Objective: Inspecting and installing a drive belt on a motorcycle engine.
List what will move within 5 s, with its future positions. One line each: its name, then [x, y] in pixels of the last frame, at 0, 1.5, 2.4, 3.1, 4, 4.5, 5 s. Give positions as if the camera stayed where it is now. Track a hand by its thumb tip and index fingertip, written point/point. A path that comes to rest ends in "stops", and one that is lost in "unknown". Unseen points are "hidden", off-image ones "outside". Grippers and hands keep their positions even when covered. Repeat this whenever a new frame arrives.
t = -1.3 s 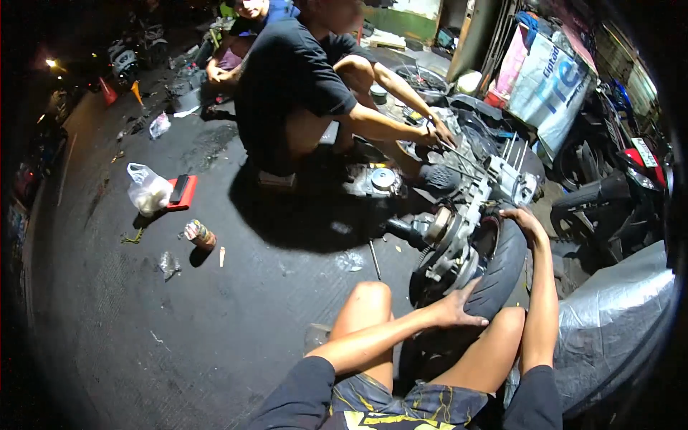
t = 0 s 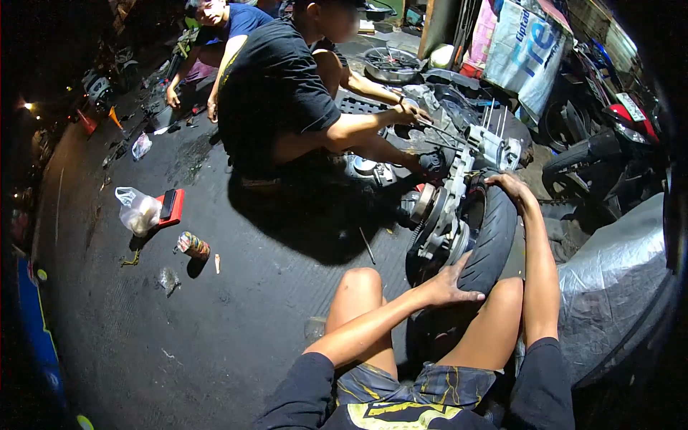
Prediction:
left hand: [481, 301]/[467, 251] [460, 293]/[449, 248] [487, 288]/[472, 239] [473, 255]/[475, 249] [473, 248]/[475, 249] stops
right hand: [487, 180]/[486, 180] [461, 175]/[466, 174] [496, 169]/[489, 174] [498, 176]/[490, 177] [493, 168]/[491, 171] stops

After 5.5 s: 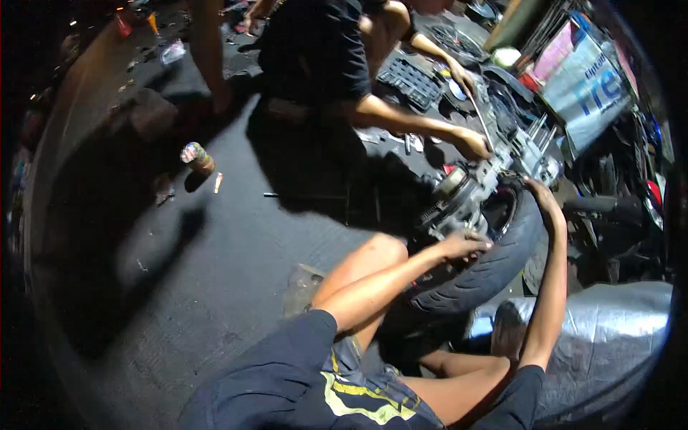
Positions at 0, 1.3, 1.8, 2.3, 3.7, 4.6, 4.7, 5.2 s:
left hand: [487, 246]/[489, 244] [479, 255]/[487, 245] [473, 255]/[480, 247] [468, 258]/[478, 250] [472, 263]/[473, 256] stops
right hand: [525, 178]/[522, 180] [516, 185]/[527, 184] [515, 182]/[533, 176] [516, 182]/[525, 181] [509, 184]/[530, 175] stops

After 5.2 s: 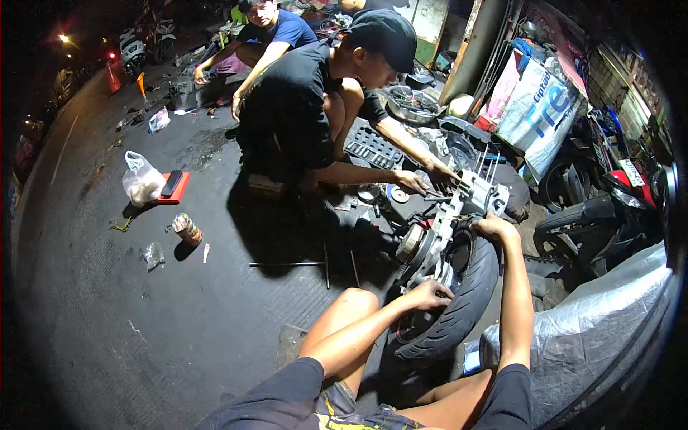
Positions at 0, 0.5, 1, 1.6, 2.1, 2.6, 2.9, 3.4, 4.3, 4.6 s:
left hand: [448, 305]/[449, 298] [450, 304]/[452, 298] [451, 304]/[449, 299] [450, 304]/[449, 300] [450, 304]/[449, 301] [451, 307]/[451, 302] [455, 294]/[453, 289] [442, 278]/[412, 243] [435, 286]/[403, 246] [432, 285]/[404, 243]
right hand: [474, 226]/[492, 211] [471, 227]/[490, 210] [474, 227]/[491, 213] [473, 227]/[490, 212] [475, 225]/[489, 216] [474, 229]/[491, 213] [472, 226]/[488, 210] [468, 231]/[483, 221] [472, 230]/[475, 216] [472, 226]/[471, 224]

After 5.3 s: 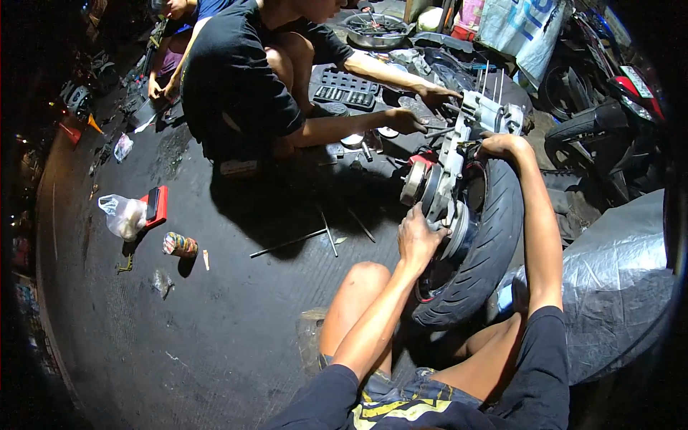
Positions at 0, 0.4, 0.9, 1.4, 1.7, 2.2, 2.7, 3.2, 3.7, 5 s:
left hand: [445, 231]/[419, 203] [445, 230]/[421, 194] [444, 231]/[426, 193] [443, 232]/[432, 196] [444, 232]/[434, 198] [448, 230]/[437, 196] [447, 231]/[439, 197] [448, 230]/[436, 198] [449, 226]/[433, 202] [449, 228]/[433, 205]
right hand: [477, 152]/[476, 153] [477, 152]/[476, 148] [479, 148]/[481, 154] [481, 149]/[480, 152] [482, 148]/[479, 150] [492, 148]/[484, 148] [492, 150]/[483, 146] [488, 150]/[481, 146] [487, 148]/[481, 146] [493, 138]/[476, 136]

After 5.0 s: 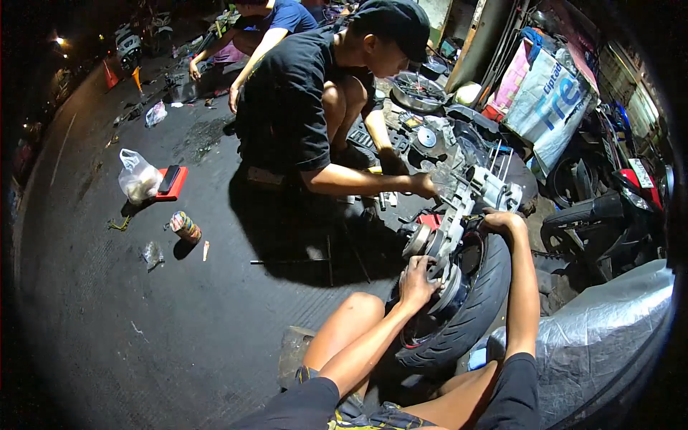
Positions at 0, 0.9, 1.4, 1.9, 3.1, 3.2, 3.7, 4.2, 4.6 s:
scooter engine with rear wheel: [463, 245] [460, 255] [461, 252] [449, 273] [454, 259] stops
left hand: [440, 283]/[432, 260] [436, 283]/[418, 245] [435, 286]/[423, 250] [415, 269]/[406, 238] [432, 292]/[427, 242] stops
right hand: [496, 214]/[481, 210] [493, 213]/[479, 211] [482, 229]/[482, 222] [429, 135]/[434, 133] [460, 232]/[471, 239] stops

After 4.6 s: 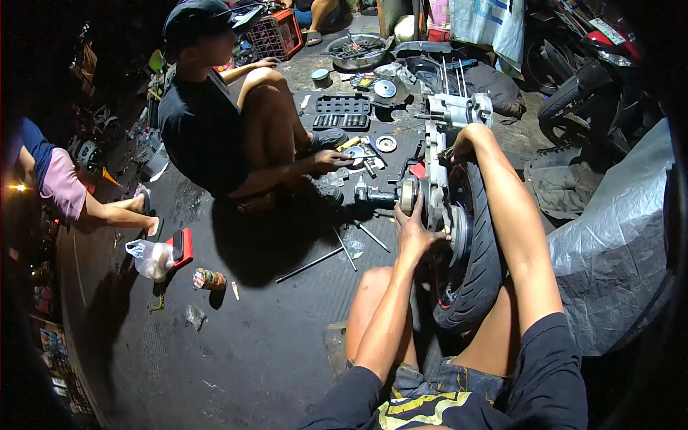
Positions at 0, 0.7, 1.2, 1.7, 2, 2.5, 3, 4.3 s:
left hand: [445, 239]/[418, 190] [445, 238]/[416, 190] [446, 238]/[417, 191] [444, 239]/[410, 205] [419, 348]/[415, 344] [422, 385]/[417, 377] [433, 378]/[432, 369] [444, 229]/[417, 213]
right hand: [453, 164]/[468, 166] [455, 161]/[468, 165] [455, 162]/[468, 161] [454, 162]/[466, 159] [452, 160]/[465, 165] [452, 164]/[466, 169] [458, 159]/[462, 150] [462, 152]/[464, 144]

